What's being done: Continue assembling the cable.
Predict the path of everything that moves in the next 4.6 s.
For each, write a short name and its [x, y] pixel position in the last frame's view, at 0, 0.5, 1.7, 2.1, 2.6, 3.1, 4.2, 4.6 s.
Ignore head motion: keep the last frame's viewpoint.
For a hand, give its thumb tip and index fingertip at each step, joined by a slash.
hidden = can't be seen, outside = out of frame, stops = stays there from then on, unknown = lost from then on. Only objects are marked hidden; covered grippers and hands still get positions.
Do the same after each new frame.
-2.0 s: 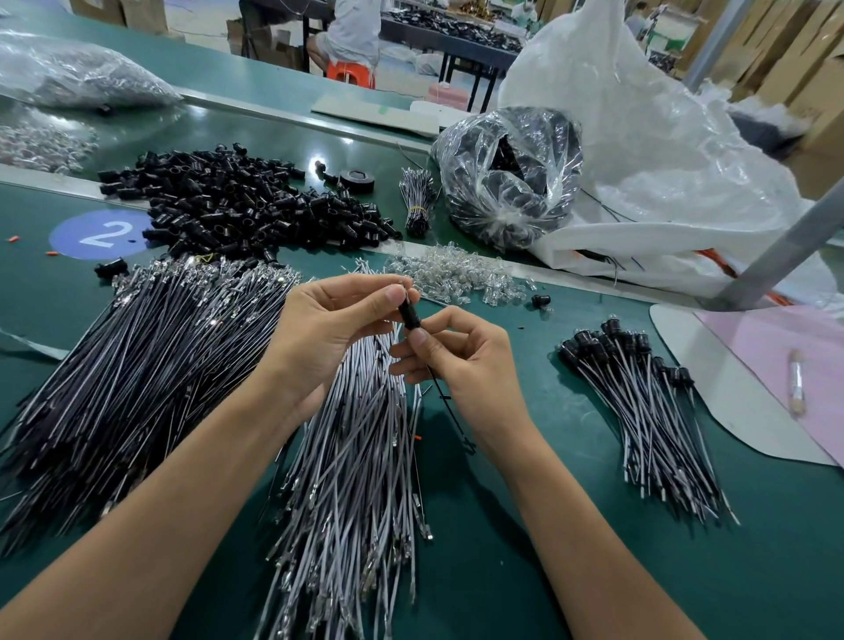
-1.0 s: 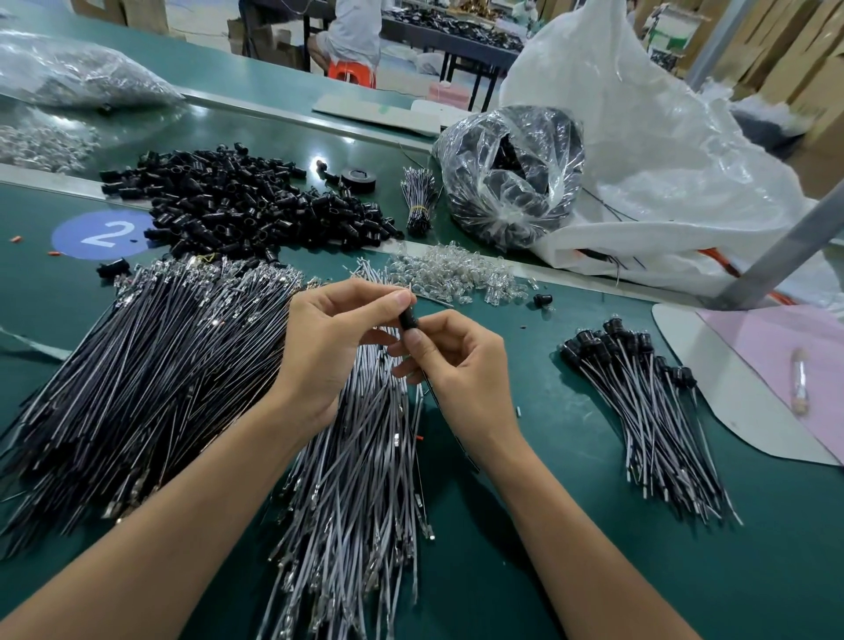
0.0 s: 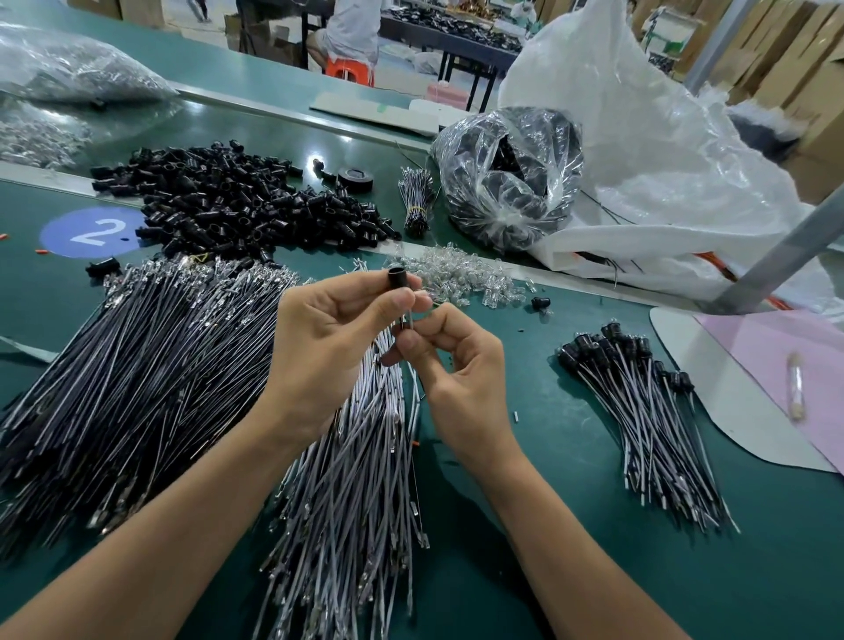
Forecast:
black socket with two wire leads: [397, 280] [368, 280] [421, 324] [423, 331] [426, 343] [422, 340] hidden hidden
small clear plastic insert: hidden hidden [434, 315] [435, 324] [438, 338] hidden hidden hidden
left hand: [410, 295]/[417, 278] [374, 290]/[381, 285] [424, 347]/[423, 322] [422, 351]/[431, 322] [421, 360]/[433, 326] [420, 359]/[434, 329] [336, 292]/[326, 286] [332, 327]/[312, 334]
right hand: [398, 331]/[408, 349] [493, 324]/[465, 303] [437, 312]/[440, 304] [433, 320]/[433, 316] [441, 337]/[435, 332] [432, 338]/[425, 327] [624, 292]/[624, 291] [400, 319]/[395, 329]

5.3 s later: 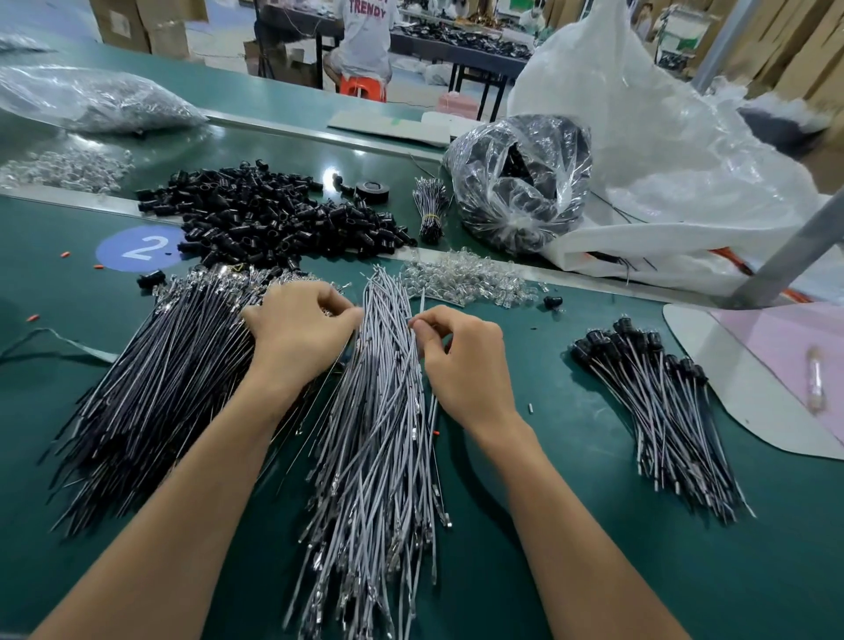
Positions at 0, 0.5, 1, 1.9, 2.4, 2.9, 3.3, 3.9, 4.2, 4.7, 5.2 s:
gray wire with metal terminal: [423, 383] [424, 354] [452, 317] [447, 322] [458, 312] [460, 291] [460, 284] [493, 287] [492, 287] [491, 287] [458, 302]
black wire with metal terminal: hidden hidden hidden [422, 308] [450, 334] [451, 277] [449, 277] [472, 293] [469, 300] [478, 293] [460, 309]
black plastic socket: hidden hidden hidden hidden hidden hidden hidden [414, 285] [417, 289] [432, 294] [439, 306]
left hand: [366, 306]/[360, 320] [340, 312]/[335, 307] [334, 281]/[327, 281] [435, 322]/[439, 336] [453, 324]/[445, 348] [282, 256]/[314, 265] [302, 247]/[303, 240] [416, 304]/[420, 276] [422, 301]/[426, 271] [436, 310]/[439, 278] [440, 317]/[444, 293]
right hand: [418, 322]/[410, 329] [432, 304]/[423, 301] [476, 277]/[463, 272] [445, 283]/[442, 267] [464, 276]/[453, 274] [451, 287]/[457, 276] [455, 287]/[456, 279] [491, 291]/[489, 282] [485, 296]/[483, 290] [490, 287]/[490, 284] [456, 308]/[456, 299]

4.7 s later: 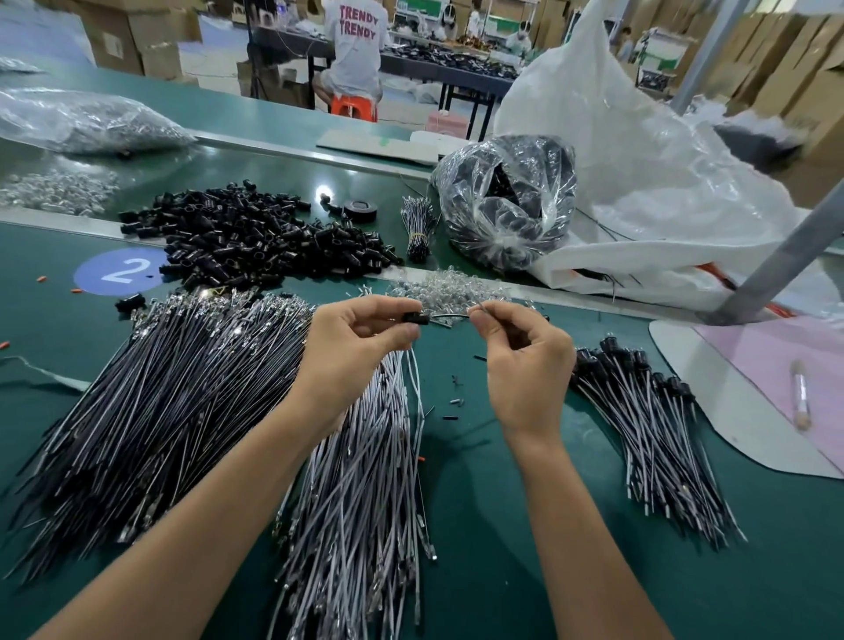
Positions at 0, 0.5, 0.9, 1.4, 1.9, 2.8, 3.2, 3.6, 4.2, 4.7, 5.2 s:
gray wire with metal terminal: [475, 310] [442, 325] [430, 333] [416, 328] [418, 328] [415, 336] [419, 325] [421, 319] [421, 332] [422, 334] [423, 327]
black wire with metal terminal: [462, 317] [445, 333] [432, 335] [413, 333] [420, 323] [425, 352] [428, 355] [427, 341] [427, 323] stops
black plastic socket: [415, 318] [423, 330] [412, 325] [376, 306] [379, 309] [385, 314] [385, 315] [394, 316] [406, 324] [409, 326] [410, 335]
left hand: [420, 334]/[422, 302] [424, 342]/[428, 317] [399, 319]/[397, 310] [361, 299]/[359, 292] [363, 303]/[361, 298] [375, 301]/[367, 299] [373, 301]/[366, 299] [380, 306]/[374, 306] [405, 328]/[399, 309] [409, 336]/[401, 318] [415, 346]/[408, 327]
right hand: [474, 311]/[473, 307] [440, 332]/[440, 323] [424, 334]/[425, 317] [425, 337]/[429, 338] [422, 338]/[428, 344] [429, 337]/[429, 337] [432, 331]/[432, 330] [436, 325]/[433, 331] [427, 334]/[425, 335] [421, 338]/[421, 335] [426, 342]/[429, 339]

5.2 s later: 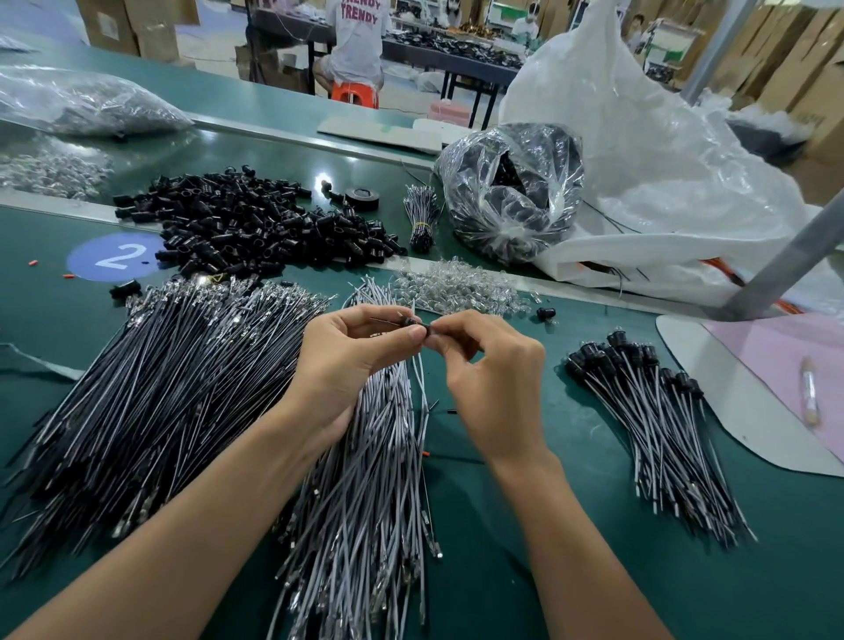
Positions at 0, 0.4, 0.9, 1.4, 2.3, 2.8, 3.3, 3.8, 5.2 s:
gray wire with metal terminal: [430, 318] [431, 312] hidden hidden [465, 374] [437, 371] [445, 376] [446, 380] [434, 378]
black wire with metal terminal: [433, 319] [431, 322] hidden hidden [467, 410] [450, 386] [453, 391] [453, 393] [438, 396]
black plastic socket: [415, 326] [411, 316] [423, 330] [422, 325] [448, 308] [414, 310] [421, 314] [418, 318] [413, 314]
left hand: [421, 338]/[414, 318] [419, 327]/[408, 309] [419, 323]/[419, 320] [411, 310]/[420, 310] [422, 303]/[438, 315] [416, 303]/[427, 294] [412, 302]/[419, 288] [412, 304]/[414, 298] [408, 298]/[416, 288]
right hand: [432, 334]/[435, 331] [441, 324]/[438, 305] [437, 336]/[431, 309] [415, 335]/[424, 318] [455, 316]/[450, 293] [410, 349]/[413, 347] [414, 340]/[417, 337] [412, 341]/[420, 347] [415, 338]/[418, 339]

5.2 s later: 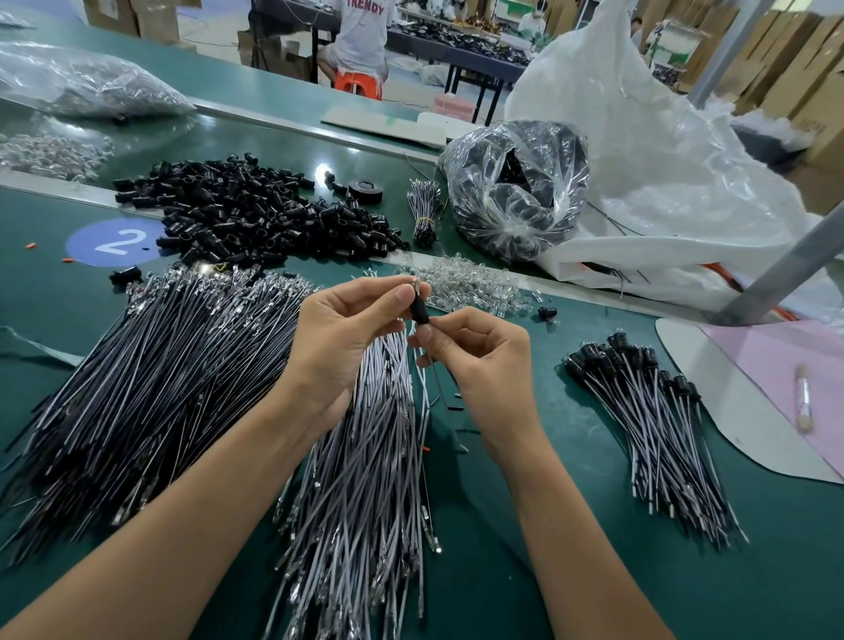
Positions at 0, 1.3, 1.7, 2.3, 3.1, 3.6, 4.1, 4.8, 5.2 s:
gray wire with metal terminal: [437, 373] [445, 378] [445, 380] [431, 355] [412, 322] [368, 370] [388, 359] hidden hidden
black plastic socket: [418, 309] [419, 316] [419, 316] [420, 298] [405, 275] [409, 305] [418, 308] [432, 333] [435, 338]
left hand: [414, 293]/[422, 283] [414, 307]/[423, 294] [416, 304]/[422, 291] [438, 319]/[433, 286] [420, 291]/[432, 276] [411, 316]/[416, 316] [418, 317]/[423, 320] [436, 353]/[439, 332] [436, 357]/[442, 335]
right hand: [418, 333]/[421, 335] [420, 336]/[419, 330] [418, 333]/[418, 329] [421, 319]/[421, 326] [403, 329]/[405, 336] [515, 303]/[502, 284] [499, 312]/[500, 310] [457, 323]/[444, 322] [456, 329]/[446, 326]

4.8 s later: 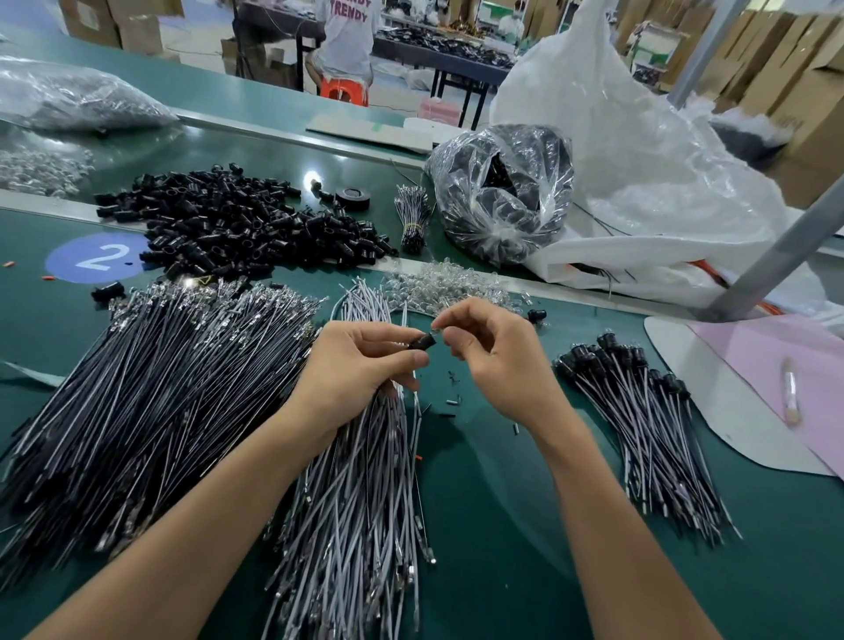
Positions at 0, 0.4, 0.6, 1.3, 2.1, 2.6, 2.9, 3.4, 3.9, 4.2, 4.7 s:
black plastic socket: [422, 342] [425, 347] [427, 346] [436, 356] [438, 358] [441, 351] [440, 354] [437, 365] [446, 363] [441, 372] [445, 332]
small clear plastic insert: [437, 331] [438, 338] [437, 339] [448, 349] [451, 351] [453, 344] [452, 346] [448, 361] hidden hidden hidden
left hand: [427, 361]/[429, 341] [427, 365]/[432, 343] [429, 366]/[433, 345] [432, 374]/[440, 357] [435, 376]/[443, 353] [439, 370]/[446, 353] [439, 374]/[444, 356] [435, 380]/[441, 361] [442, 377]/[450, 357] [436, 382]/[446, 368] [436, 344]/[436, 338]
right hand: [447, 330]/[434, 330] [446, 336]/[436, 334] [446, 337]/[438, 335] [446, 348]/[452, 340] [448, 350]/[460, 352] [454, 341]/[464, 347] [452, 344]/[465, 351] [443, 361]/[463, 364] [453, 365]/[464, 358] [449, 376]/[455, 371] [440, 341]/[428, 320]

